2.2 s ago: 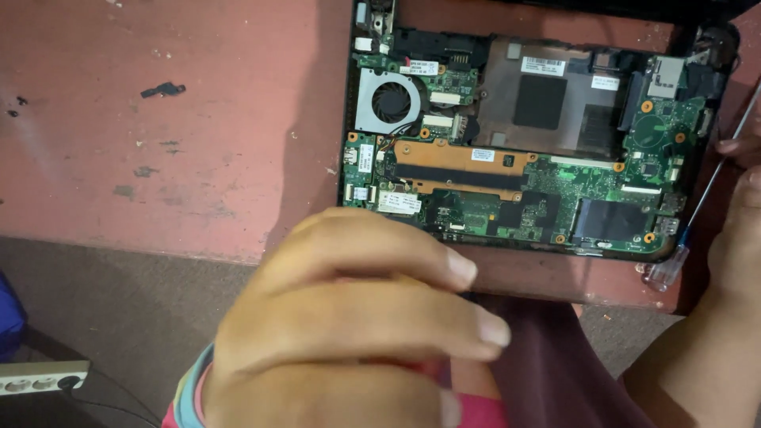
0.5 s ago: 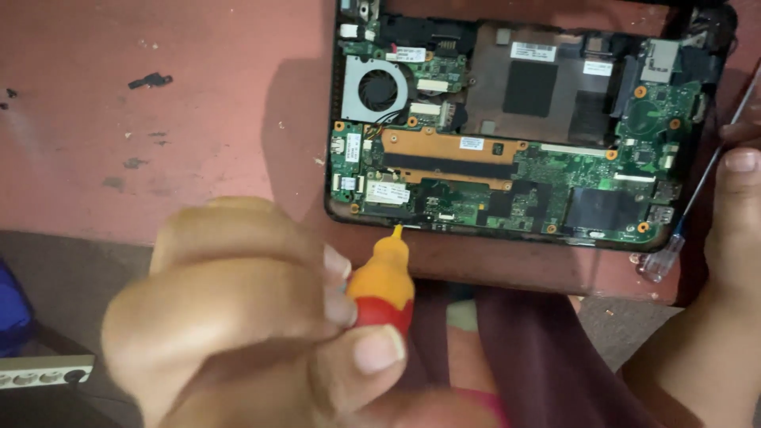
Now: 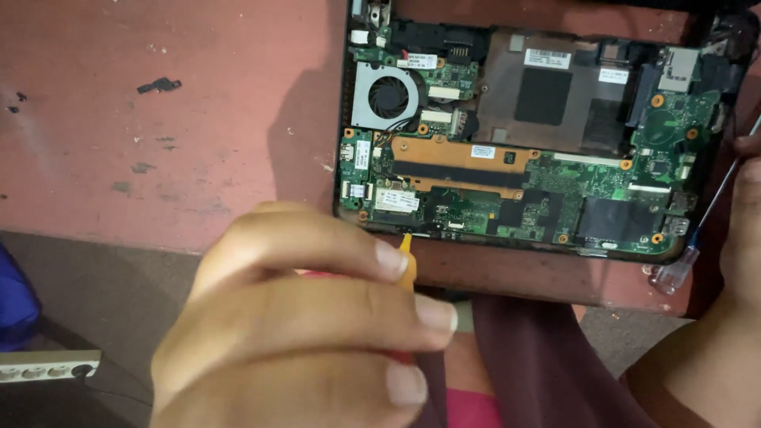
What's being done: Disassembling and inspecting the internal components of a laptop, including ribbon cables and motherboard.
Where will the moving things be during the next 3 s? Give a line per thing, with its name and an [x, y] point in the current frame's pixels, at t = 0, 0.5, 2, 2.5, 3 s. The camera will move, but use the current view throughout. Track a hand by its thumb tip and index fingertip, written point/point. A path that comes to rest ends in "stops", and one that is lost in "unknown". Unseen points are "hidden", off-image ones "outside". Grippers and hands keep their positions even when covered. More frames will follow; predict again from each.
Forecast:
yellow and red screwdriver: [402, 291] [407, 330] [468, 351] [419, 332] [435, 243]
left hand: [422, 362]/[410, 395] [397, 344]/[377, 392] [499, 369]/[496, 408] [444, 415]/[447, 423] outside

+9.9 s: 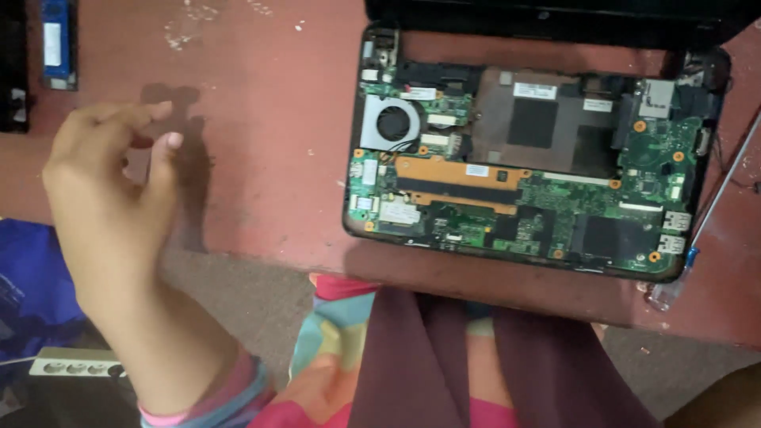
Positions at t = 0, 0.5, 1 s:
left hand: [178, 143]/[170, 109] [168, 119]/[168, 109] [328, 238]/[313, 225]

